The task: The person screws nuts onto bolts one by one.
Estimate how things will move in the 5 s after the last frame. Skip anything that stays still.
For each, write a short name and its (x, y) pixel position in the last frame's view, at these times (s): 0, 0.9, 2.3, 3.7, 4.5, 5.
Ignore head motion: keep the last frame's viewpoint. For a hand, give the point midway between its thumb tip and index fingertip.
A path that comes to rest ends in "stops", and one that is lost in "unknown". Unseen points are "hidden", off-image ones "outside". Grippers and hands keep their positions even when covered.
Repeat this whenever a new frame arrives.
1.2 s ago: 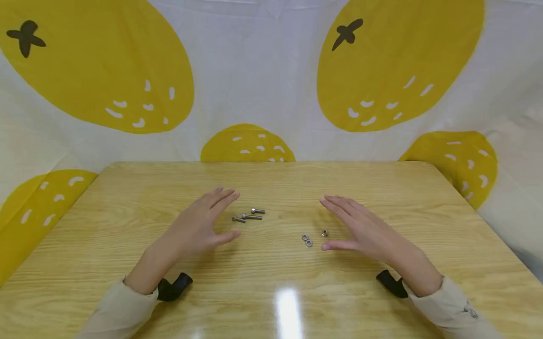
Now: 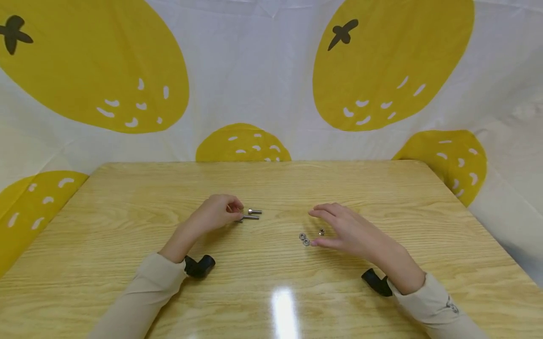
long silver bolt: (249, 218) (249, 216) (260, 205) (264, 214) (268, 213) (274, 212)
silver hex nut: (321, 232) (321, 232) (323, 231) hidden (320, 206) (297, 211)
left hand: (241, 214) (240, 219) (249, 210) (254, 218) (258, 218) (263, 217)
right hand: (311, 230) (312, 230) (324, 231) (325, 229) (320, 209) (298, 212)

